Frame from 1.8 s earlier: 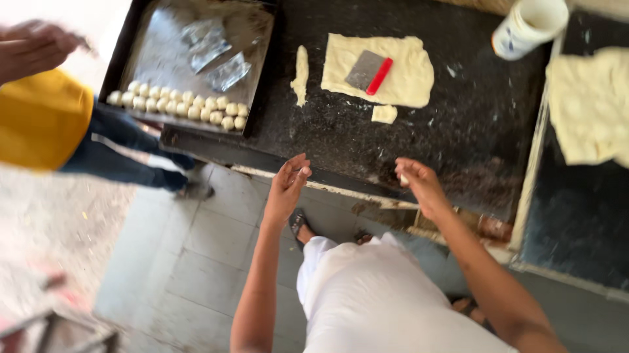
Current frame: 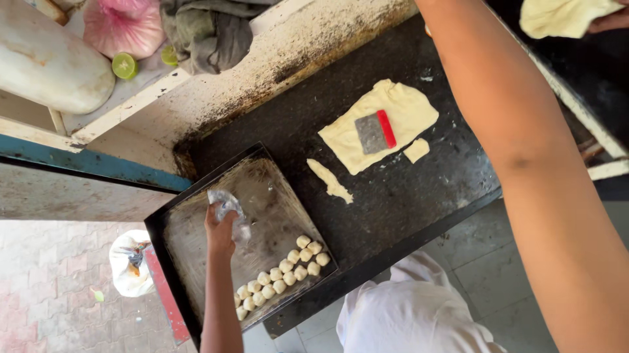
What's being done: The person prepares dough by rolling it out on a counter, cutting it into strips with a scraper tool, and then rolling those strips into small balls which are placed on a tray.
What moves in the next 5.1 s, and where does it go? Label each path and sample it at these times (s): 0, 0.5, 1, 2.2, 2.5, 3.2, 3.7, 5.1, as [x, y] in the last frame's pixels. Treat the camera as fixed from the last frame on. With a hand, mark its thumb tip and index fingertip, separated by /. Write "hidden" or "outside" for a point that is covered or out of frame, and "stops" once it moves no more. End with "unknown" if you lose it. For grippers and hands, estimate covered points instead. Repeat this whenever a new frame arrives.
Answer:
small square dough piece: [417, 150] [417, 150] [417, 150] [368, 186] [380, 198] [364, 178] [331, 211] hidden

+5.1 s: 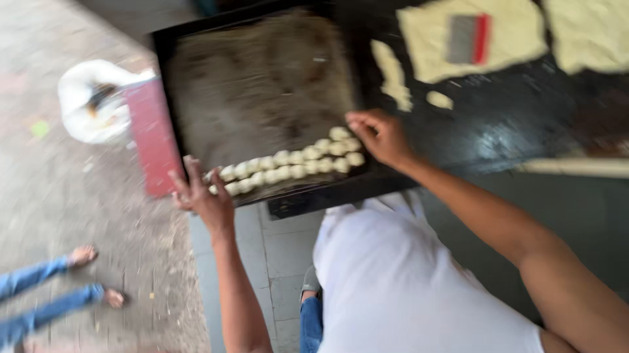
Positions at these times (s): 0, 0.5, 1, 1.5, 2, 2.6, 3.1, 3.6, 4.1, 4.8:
red-handled dough scraper: [469, 39] [469, 39] [469, 39] [469, 39] [421, 79] [481, 41] [480, 17] stops
narrow dough strip: [391, 75] [391, 85] [392, 117] [422, 119] [398, 120] hidden hidden hidden hidden hidden
small dough lump: hidden hidden hidden hidden hidden [393, 118] [389, 103] [421, 91] [353, 106] [366, 56]
left hand: [217, 171]/[193, 158] [395, 59]/[384, 38] [387, 128]/[391, 102] [408, 133]/[411, 116] [397, 125]/[393, 116] [388, 122]/[395, 110] [394, 111]/[384, 97] [408, 101]/[408, 87] [351, 113]/[352, 96] [373, 66]/[357, 52]
right hand: [354, 125]/[352, 116] [435, 54]/[440, 34] [405, 113]/[394, 104] [442, 93]/[439, 80] [420, 84]/[428, 57] [486, 28]/[514, 15] [451, 105]/[437, 94] [431, 95]/[429, 81] [385, 87]/[387, 68] [390, 81]/[387, 73]

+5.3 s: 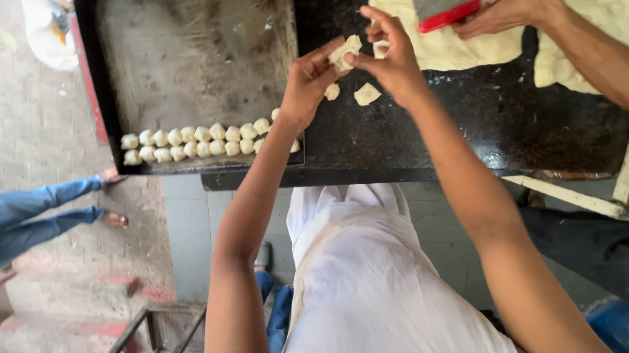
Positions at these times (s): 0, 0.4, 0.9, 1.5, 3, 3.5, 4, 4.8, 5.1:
small dough lump: [345, 53] [287, 78] [217, 95] [231, 117] hidden hidden hidden hidden hidden
flat dough piece: [367, 94] [367, 94] [367, 94] [367, 94] [304, 100] [267, 98] [236, 112] hidden hidden
small dough piece: [332, 91] [332, 91] [332, 91] [332, 91] [332, 91] [332, 91] [332, 91] [290, 85] [295, 93]
rounded dough piece: [381, 49] [343, 52] stops
left hand: [342, 66]/[344, 37] [281, 81]/[292, 71] [211, 103]/[222, 80] [195, 108]/[203, 72] [296, 96]/[300, 91] [258, 107]/[266, 83] [206, 95]/[203, 65] [277, 85]/[281, 71] [277, 103]/[282, 87]
right hand: [350, 56]/[354, 27] [290, 91]/[278, 81] [231, 124]/[221, 110] [234, 129]/[220, 110] [293, 129]/[301, 132] [255, 124]/[250, 106] [234, 128]/[218, 118] [349, 85]/[352, 70] [287, 97]/[288, 81]

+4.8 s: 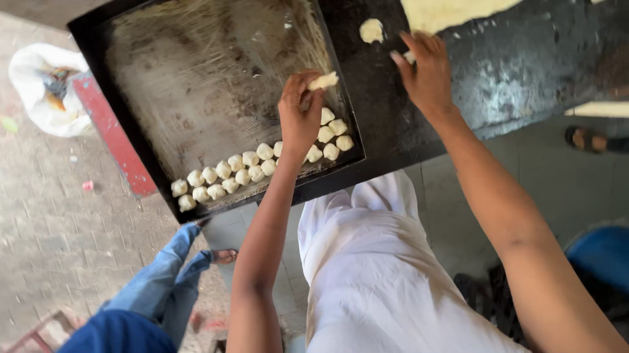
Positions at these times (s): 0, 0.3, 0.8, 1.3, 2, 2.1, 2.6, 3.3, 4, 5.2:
small dough piece: [323, 81] [333, 88] [315, 106] [359, 78] [341, 53] [339, 53] hidden hidden hidden hidden
rounded dough piece: [371, 30] [371, 30] [371, 30] [371, 30] [371, 30] [371, 30] [371, 30] [371, 30] [413, 27] [415, 23]
left hand: [320, 85]/[320, 68] [328, 104]/[329, 85] [309, 119]/[315, 101] [352, 84]/[351, 73] [347, 54]/[344, 30] [344, 47]/[338, 21] [281, 116]/[277, 96] [341, 70]/[336, 31] [404, 48]/[407, 9] [402, 31]/[403, 16]
right hand: [392, 61]/[394, 44] [339, 94]/[335, 76] [318, 99]/[312, 74] [372, 91]/[370, 52] [395, 60]/[394, 27] [393, 56]/[388, 30] [292, 136]/[280, 103] [383, 93]/[381, 84] [434, 24]/[431, 4] [421, 70]/[420, 41]

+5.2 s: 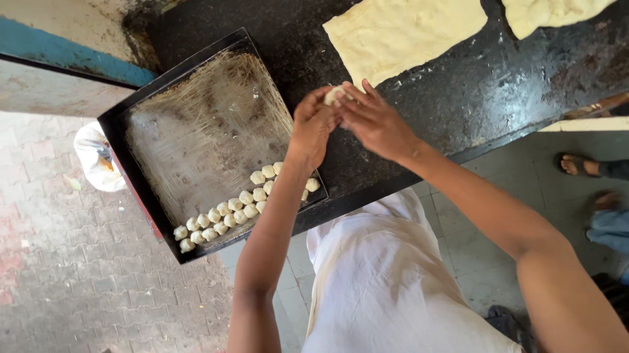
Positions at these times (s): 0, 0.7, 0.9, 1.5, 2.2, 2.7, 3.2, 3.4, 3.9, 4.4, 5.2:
rounded dough piece: [334, 95] [314, 101] [310, 122] [228, 184] [250, 181] [250, 181] [251, 182] [251, 182] hidden hidden hidden
left hand: [330, 100]/[332, 88] [320, 113]/[312, 98] [309, 124]/[307, 117] [247, 184]/[243, 158] [261, 182]/[262, 167] [285, 170]/[278, 159] [341, 145]/[324, 119] [374, 125]/[365, 95] [383, 99]/[370, 73] [375, 101]/[366, 77] [370, 100]/[359, 78]
right hand: [346, 130]/[337, 110] [366, 94]/[374, 72] [324, 123]/[321, 101] [237, 178]/[223, 161] [294, 163]/[289, 154] [296, 176]/[289, 165] [351, 55]/[354, 18] [375, 29]/[369, 21] outside outside/[620, 91] outside

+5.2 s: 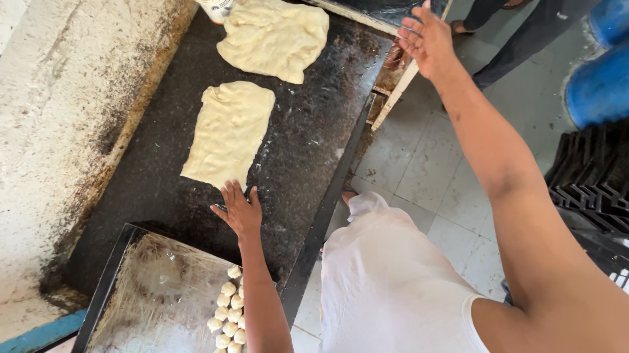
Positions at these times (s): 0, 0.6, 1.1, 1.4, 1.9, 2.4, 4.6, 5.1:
red-handled dough scraper: hidden hidden hidden hidden hidden [524, 16] hidden [215, 132]
left hand: [252, 189]/[234, 182] [255, 190]/[237, 184] [255, 192]/[235, 183] [256, 194]/[237, 184] [256, 194]/[236, 184] [255, 192]/[236, 182] [278, 219]/[259, 212] [275, 216]/[258, 211]
right hand: [424, 9]/[413, 11] outside [406, 13]/[399, 19] [418, 22]/[411, 27] [484, 15]/[481, 22] [555, 19]/[542, 18] unknown

